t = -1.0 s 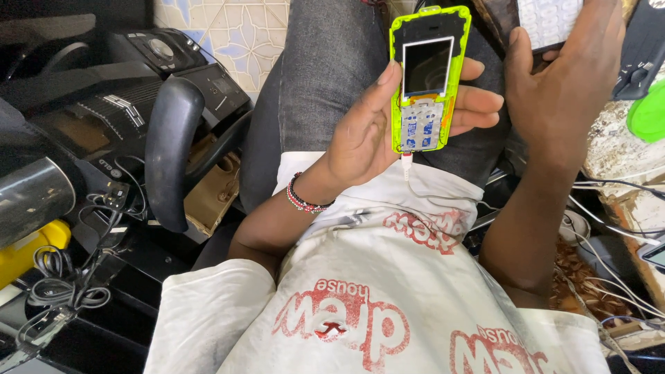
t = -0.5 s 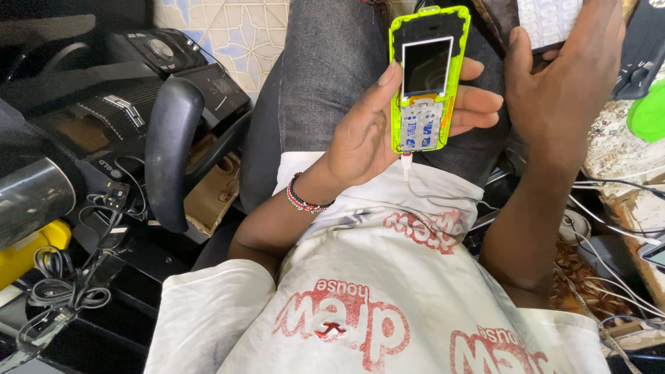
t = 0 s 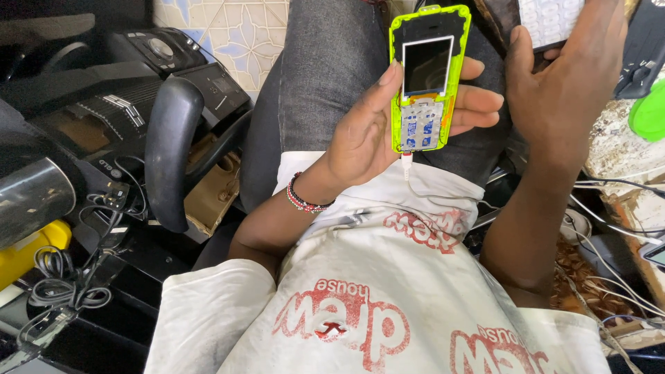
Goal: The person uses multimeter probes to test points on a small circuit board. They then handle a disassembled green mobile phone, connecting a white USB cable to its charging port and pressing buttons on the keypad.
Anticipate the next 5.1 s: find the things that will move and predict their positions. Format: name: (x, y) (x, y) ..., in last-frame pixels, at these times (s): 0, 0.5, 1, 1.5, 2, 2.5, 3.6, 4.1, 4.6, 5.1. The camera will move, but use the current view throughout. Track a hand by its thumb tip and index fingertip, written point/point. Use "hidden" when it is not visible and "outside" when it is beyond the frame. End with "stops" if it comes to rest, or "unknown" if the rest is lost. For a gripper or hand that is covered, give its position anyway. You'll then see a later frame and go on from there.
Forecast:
left hand: (394, 66)/(478, 70) (395, 66)/(478, 70) (395, 66)/(477, 69) (396, 67)/(476, 70) (395, 68)/(476, 69) (396, 66)/(477, 69) (400, 66)/(482, 70) (400, 66)/(481, 69) (399, 65)/(479, 68) (421, 97)/(468, 63)

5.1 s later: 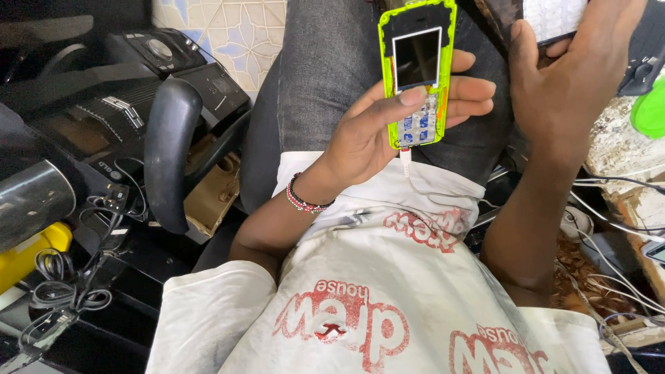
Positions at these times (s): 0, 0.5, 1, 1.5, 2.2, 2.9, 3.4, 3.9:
disassembled green mobile phone: (417, 74) (410, 70) (400, 51) (385, 44) (393, 50) (403, 54) (401, 56) (399, 59)
white USB cable: (412, 185) (416, 185) (426, 176) (413, 134) (422, 173) (417, 175) (409, 181) (406, 185)
black phone front cover with white keypad: (553, 16) outside outside stops
left hand: (420, 95)/(467, 60) (380, 53)/(465, 46) (434, 89)/(453, 26) (421, 72)/(436, 12) (421, 94)/(456, 23) (352, 40)/(465, 27) (358, 41)/(464, 26) (352, 44)/(457, 23)
right hand: (525, 17)/outside outside (441, 137)/(441, 126) (413, 135)/(413, 137) (448, 117)/(444, 121) (449, 111)/(445, 127) (442, 116)/(440, 122) (449, 107)/(471, 103)

